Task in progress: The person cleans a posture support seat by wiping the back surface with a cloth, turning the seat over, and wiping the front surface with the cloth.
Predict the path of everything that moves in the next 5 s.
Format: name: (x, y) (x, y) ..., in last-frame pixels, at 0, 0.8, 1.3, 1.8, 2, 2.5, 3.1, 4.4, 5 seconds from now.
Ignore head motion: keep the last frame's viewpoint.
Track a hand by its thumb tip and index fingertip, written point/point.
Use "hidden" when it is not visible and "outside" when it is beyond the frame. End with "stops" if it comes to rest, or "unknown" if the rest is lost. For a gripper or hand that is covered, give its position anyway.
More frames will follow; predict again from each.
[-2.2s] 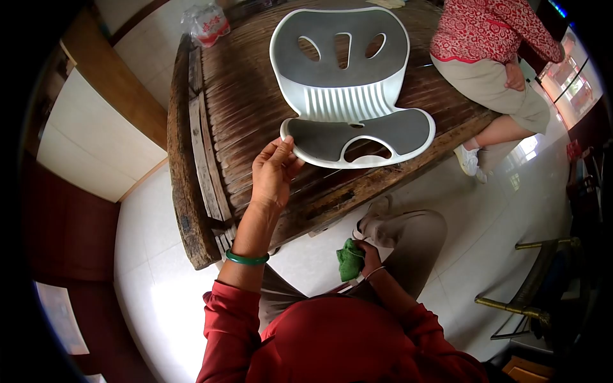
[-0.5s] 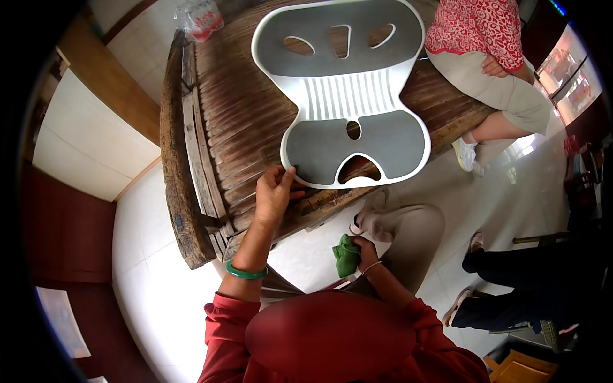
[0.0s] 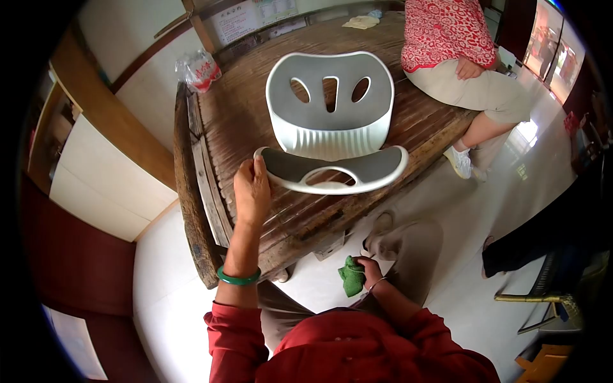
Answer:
gray and white posture support seat: (331, 139) (307, 140) (283, 136) (288, 130) (289, 131) (311, 145) (309, 145) stops
green cloth: (351, 277) (351, 277) (352, 277) (352, 277) (352, 277) (353, 277) (357, 280) (358, 207) (354, 205)
left hand: (257, 155)/(262, 168) (306, 123)/(244, 106) (272, 157)/(259, 128) (263, 154)/(257, 150) (265, 160)/(261, 154) (272, 163)/(270, 154) (263, 169)/(258, 160) (312, 163)/(317, 156) (313, 170)/(319, 154)
right hand: (356, 258)/(350, 259) (355, 258)/(350, 259) (355, 259)/(350, 259) (356, 259)/(350, 259) (356, 260)/(351, 260) (356, 260)/(351, 261) (359, 263)/(352, 264) (353, 200)/(355, 194) (327, 170)/(325, 153)

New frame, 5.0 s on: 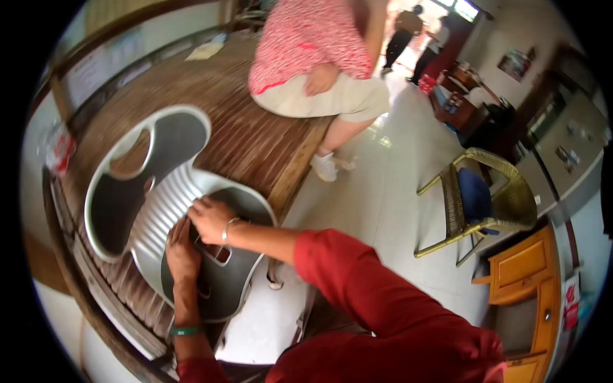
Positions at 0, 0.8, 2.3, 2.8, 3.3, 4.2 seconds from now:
green cloth: (245, 256) (239, 256) (272, 234) (282, 291) (250, 207) (241, 190)
left hand: (188, 235)/(187, 215) (190, 241)/(187, 218) (198, 233)/(185, 218) stops
right hand: (202, 229)/(193, 212) (244, 262)/(237, 252) (272, 235)/(271, 227) (276, 290)/(271, 285) (254, 225)/(241, 206) (246, 200)/(233, 193)

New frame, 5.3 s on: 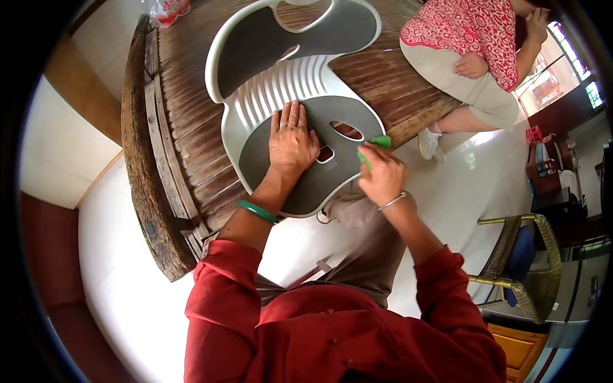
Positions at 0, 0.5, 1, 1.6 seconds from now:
green cloth: (372, 151) (370, 146) (375, 136) (370, 147)
right hand: (361, 167)/(356, 152) (365, 155)/(360, 140) (369, 150)/(362, 135) (358, 163)/(352, 148)

